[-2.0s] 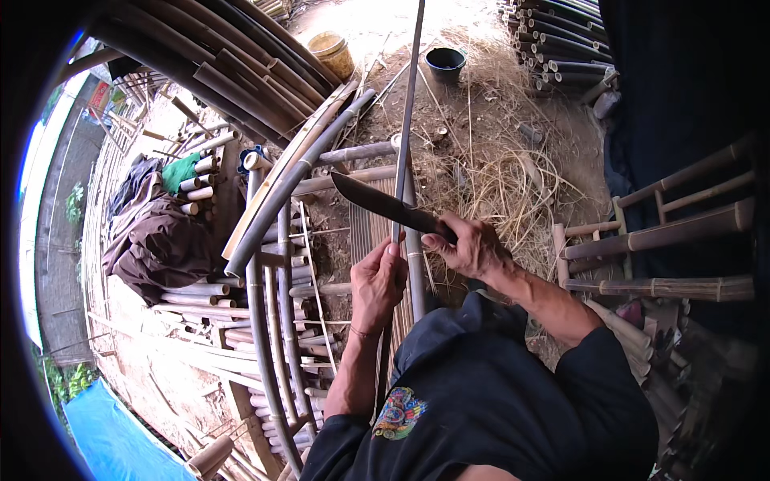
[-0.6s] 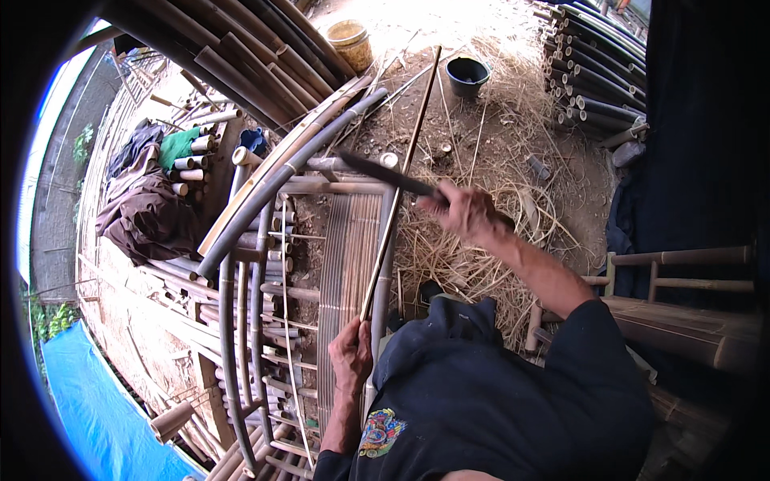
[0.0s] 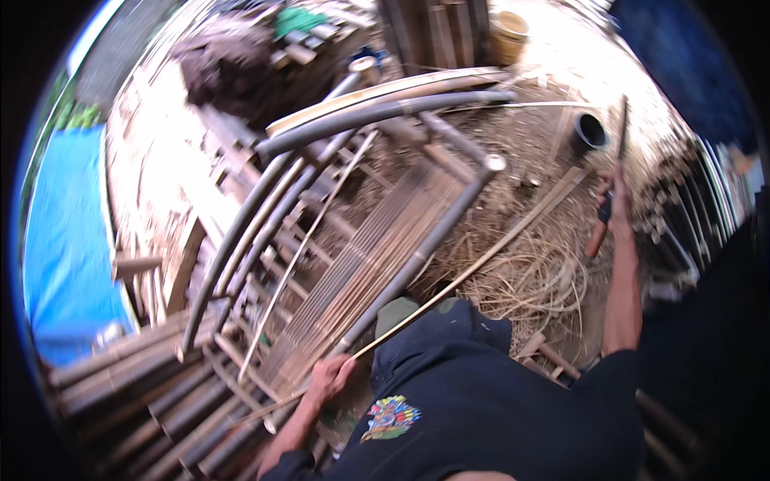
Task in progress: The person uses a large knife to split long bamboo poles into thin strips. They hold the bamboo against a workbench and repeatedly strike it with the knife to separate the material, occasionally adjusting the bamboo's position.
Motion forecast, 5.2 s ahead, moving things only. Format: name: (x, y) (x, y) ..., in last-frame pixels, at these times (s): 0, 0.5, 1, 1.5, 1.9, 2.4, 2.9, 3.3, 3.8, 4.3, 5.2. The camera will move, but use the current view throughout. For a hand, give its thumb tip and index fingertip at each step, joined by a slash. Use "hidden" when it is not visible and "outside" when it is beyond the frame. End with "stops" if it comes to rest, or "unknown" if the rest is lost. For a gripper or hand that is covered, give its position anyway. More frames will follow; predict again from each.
large knife with wooden handle: (617, 174) (526, 105) (495, 79) (475, 99) (485, 130) (565, 170) (527, 202) (518, 181) (512, 184) (514, 190) (463, 98)
long thin bamboo strip: (415, 315) (345, 281) (310, 277) (318, 271) (328, 284) (283, 147) (335, 123) (350, 146) (352, 156) (347, 161) (336, 227)
left hand: (352, 362)/(352, 364) (332, 286)/(333, 298) (296, 280)/(300, 296) (310, 274)/(311, 286) (311, 314)/(304, 317) (277, 155)/(288, 152) (172, 83)/(205, 104) (192, 91)/(221, 108) (205, 116)/(233, 129) (203, 134)/(234, 141) (342, 221)/(338, 225)
right hand: (617, 163)/(599, 173) (508, 93)/(510, 99) (473, 66)/(479, 70) (458, 91)/(464, 104) (471, 122)/(478, 133) (561, 152)/(557, 154) (518, 215)/(521, 216) (516, 192)/(520, 197) (511, 193)/(515, 198) (513, 196)/(514, 203) (465, 93)/(448, 94)

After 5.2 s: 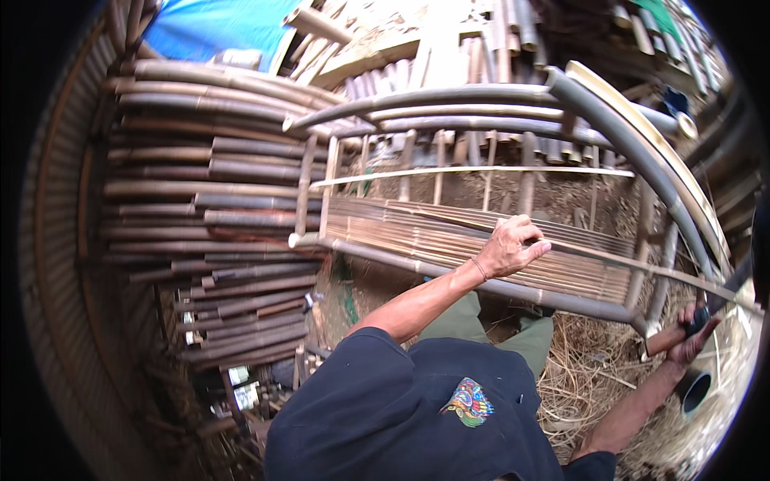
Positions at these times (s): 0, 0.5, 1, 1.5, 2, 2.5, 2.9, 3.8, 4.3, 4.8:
large knife with wooden handle: (710, 309) (603, 210) (605, 201) (608, 206) (583, 209) (679, 317) (669, 301) (612, 260) (620, 264) (622, 261)
long thin bamboo strip: (535, 242) (485, 238) (491, 251) (492, 256) (539, 259) (524, 241) (515, 226) (499, 234) (482, 244) (482, 244)
left hand: (546, 247)/(539, 242) (431, 189)/(424, 202) (429, 189)/(418, 201) (427, 191)/(416, 203) (531, 220)/(520, 222) (517, 221)/(507, 224) (516, 214)/(501, 217) (524, 219)/(507, 220) (492, 238)/(484, 211) (494, 237)/(490, 214)
right hand: (715, 314)/(710, 283) (588, 219)/(587, 214) (589, 206)/(589, 204) (593, 211)/(593, 207) (565, 210)/(566, 210) (677, 298)/(677, 299) (668, 295)/(674, 288) (601, 277)/(613, 261) (613, 278)/(622, 261) (615, 277)/(622, 264)

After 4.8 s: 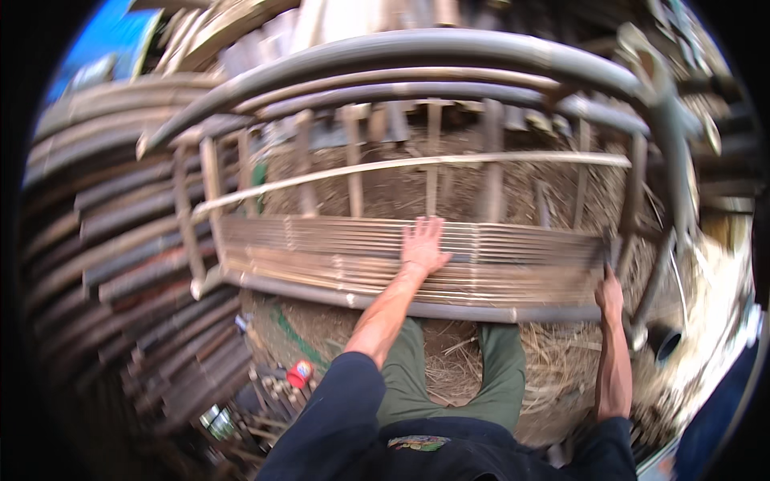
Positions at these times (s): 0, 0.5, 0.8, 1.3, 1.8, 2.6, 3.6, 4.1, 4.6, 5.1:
large knife with wooden handle: (608, 265) (333, 238) (251, 217) (240, 223) (462, 274) (464, 433) outside outside outside outside
long thin bamboo strip: (409, 162) (409, 162) (409, 162) (409, 162) (382, 179) (447, 256) (597, 396) (569, 402) (552, 404) (544, 405)
left hand: (450, 250)/(439, 217) (314, 210)/(293, 200) (313, 203)/(309, 196) (319, 205)/(311, 198) (322, 171)/(321, 174) (353, 275)/(347, 266) outside outside outside outside
right hand: (599, 284)/(606, 266) (332, 248)/(322, 218) (239, 222)/(244, 208) (235, 232)/(237, 217) (438, 310)/(456, 296) (465, 425)/(466, 419) outside outside outside outside

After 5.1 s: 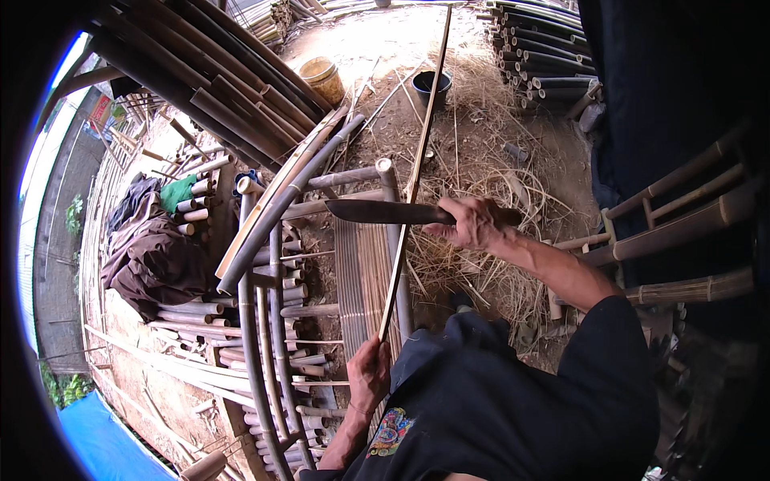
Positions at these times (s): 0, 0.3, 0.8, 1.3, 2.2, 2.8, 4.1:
large knife with wooden handle: (415, 214) (443, 170) (529, 56) (458, 196) (454, 183) (478, 105) (487, 161)
long thin bamboo strip: (401, 253) (411, 253) (435, 264) (432, 176) (433, 224) (429, 233) (442, 233)
left hand: (385, 349)/(382, 339) (400, 350)/(397, 339) (400, 415)/(398, 424) (446, 225)/(444, 224) (436, 307)/(434, 296) (412, 354)/(417, 348) (433, 292)/(443, 302)
right hand: (430, 231)/(451, 215) (459, 182)/(472, 177) (534, 66)/(542, 84) (478, 204)/(483, 188) (473, 199)/(481, 184) (488, 119)/(504, 124) (467, 158)/(477, 172)

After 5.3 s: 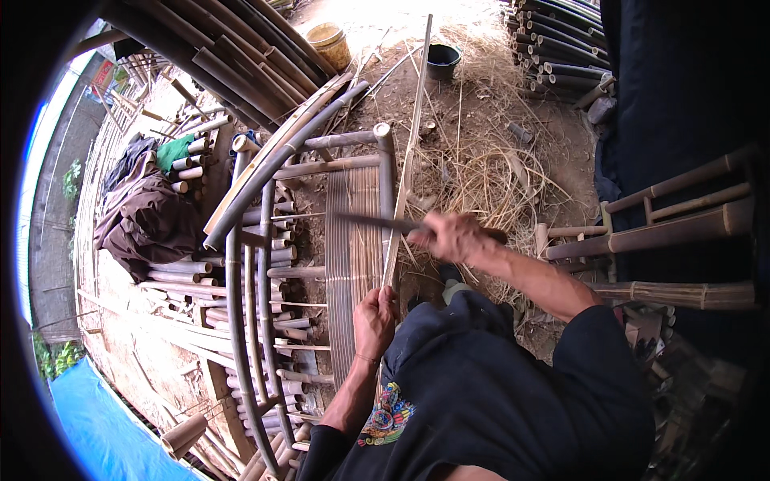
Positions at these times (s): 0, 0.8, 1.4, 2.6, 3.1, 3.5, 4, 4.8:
large knife with wooden handle: (409, 226) (468, 132) (517, 109) (478, 119) (539, 86) (429, 200) (492, 101) (544, 192)
long thin bamboo strip: (396, 234) (419, 243) (430, 268) (415, 250) (416, 259) (426, 177) (445, 223) (361, 261)
left hand: (386, 289)/(394, 302) (387, 323)/(391, 333) (364, 382)/(368, 389) (390, 331)/(391, 341) (376, 359)/(381, 359) (416, 217)/(426, 225) (414, 317)/(418, 306) (358, 323)/(357, 309)
right hand: (418, 235)/(438, 228) (469, 159)/(487, 164) (510, 109)/(514, 130) (488, 133)/(506, 146) (531, 92)/(535, 116) (440, 207)/(462, 195) (502, 118)/(510, 125) (532, 157)/(535, 179)

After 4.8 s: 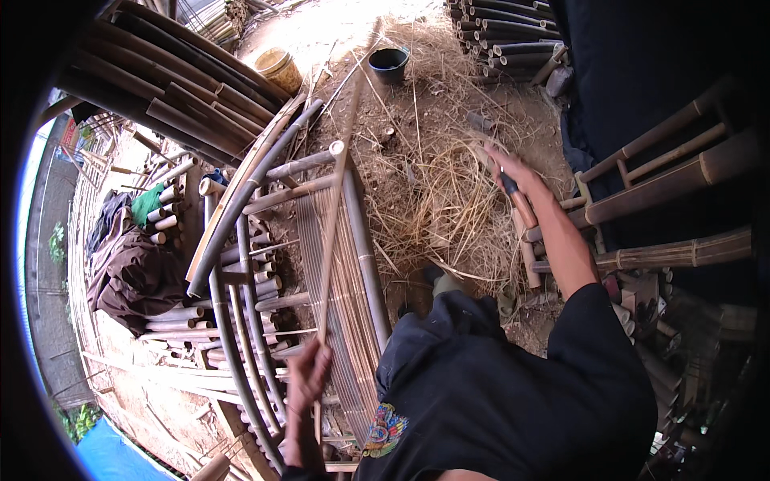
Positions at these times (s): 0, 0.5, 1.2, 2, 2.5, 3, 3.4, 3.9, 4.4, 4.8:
large knife with wooden handle: (505, 180) (540, 302) (539, 236) (460, 179) (458, 184) (456, 192) (439, 198) (438, 198) (436, 219) (441, 231)
long thin bamboo strip: (325, 289) (212, 195) (483, 138) (484, 151) (478, 154) (492, 145) (469, 161) (454, 183) (440, 197) (428, 203)
right hand: (486, 147)/(494, 169) (539, 308)/(539, 310) (545, 253)/(542, 241) (485, 197)/(487, 200) (475, 200)/(477, 203) (468, 207)/(473, 210) (455, 214)/(459, 216) (451, 213)/(454, 213) (445, 232)/(449, 231) (447, 239)/(450, 242)

